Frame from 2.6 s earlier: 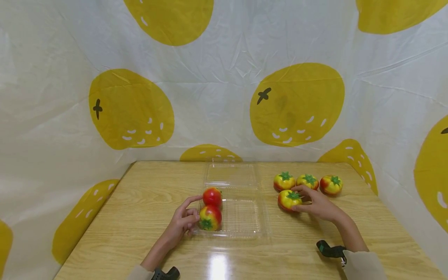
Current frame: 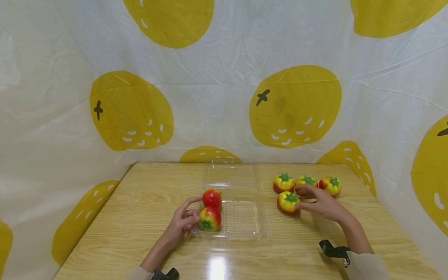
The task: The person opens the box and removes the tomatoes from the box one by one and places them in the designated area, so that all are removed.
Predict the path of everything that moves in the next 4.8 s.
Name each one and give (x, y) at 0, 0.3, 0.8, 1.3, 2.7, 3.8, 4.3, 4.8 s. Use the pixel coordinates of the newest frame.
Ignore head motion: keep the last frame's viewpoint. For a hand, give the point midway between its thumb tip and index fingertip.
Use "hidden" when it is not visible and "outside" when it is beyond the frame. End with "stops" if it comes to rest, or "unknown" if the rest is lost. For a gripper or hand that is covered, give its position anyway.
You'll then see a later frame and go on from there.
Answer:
right hand: (300, 197) (303, 194) (300, 190) (292, 189) (239, 189) (219, 197) (216, 200) (218, 201)

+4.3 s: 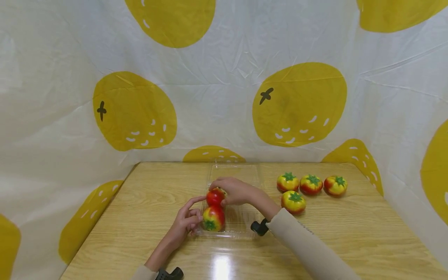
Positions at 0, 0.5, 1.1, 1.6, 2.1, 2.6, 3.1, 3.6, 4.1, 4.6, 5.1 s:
red and yellow tomato: (216, 198) (217, 199) (218, 198) (221, 196) (224, 194) (227, 191) (233, 189) (242, 188) (252, 189) (263, 190) (274, 192)
right hand: (220, 199) (222, 201) (220, 200) (221, 199) (225, 195) (228, 193) (232, 191) (242, 190) (252, 190) (264, 191) (275, 193)

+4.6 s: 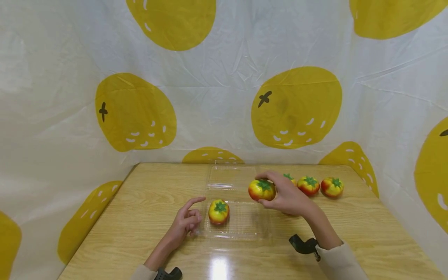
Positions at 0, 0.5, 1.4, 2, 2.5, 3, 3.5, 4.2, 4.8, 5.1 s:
red and yellow tomato: (261, 191) (272, 192) (284, 189) (291, 188) (298, 188) (306, 189) (311, 188) (316, 193) (319, 197) (319, 199)
right hand: (262, 191) (272, 193) (284, 191) (292, 189) (298, 188) (307, 188) (313, 189) (317, 193) (321, 196) (320, 198)

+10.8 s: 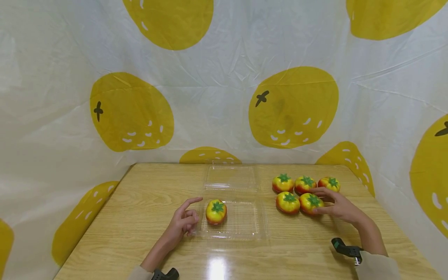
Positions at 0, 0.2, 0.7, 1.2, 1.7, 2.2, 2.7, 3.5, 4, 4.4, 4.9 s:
right hand: (317, 201) (318, 200) (319, 198) (320, 192) (316, 188) (313, 186) (306, 183) (296, 183) (288, 184) (275, 188) (260, 196)

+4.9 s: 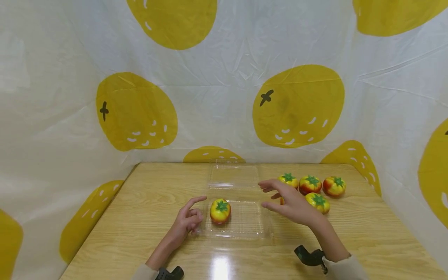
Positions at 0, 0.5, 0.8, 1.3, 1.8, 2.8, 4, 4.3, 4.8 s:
right hand: (264, 196) (251, 195) (246, 194) (238, 196) (231, 202) (225, 211) (223, 211) (226, 211) (228, 208)

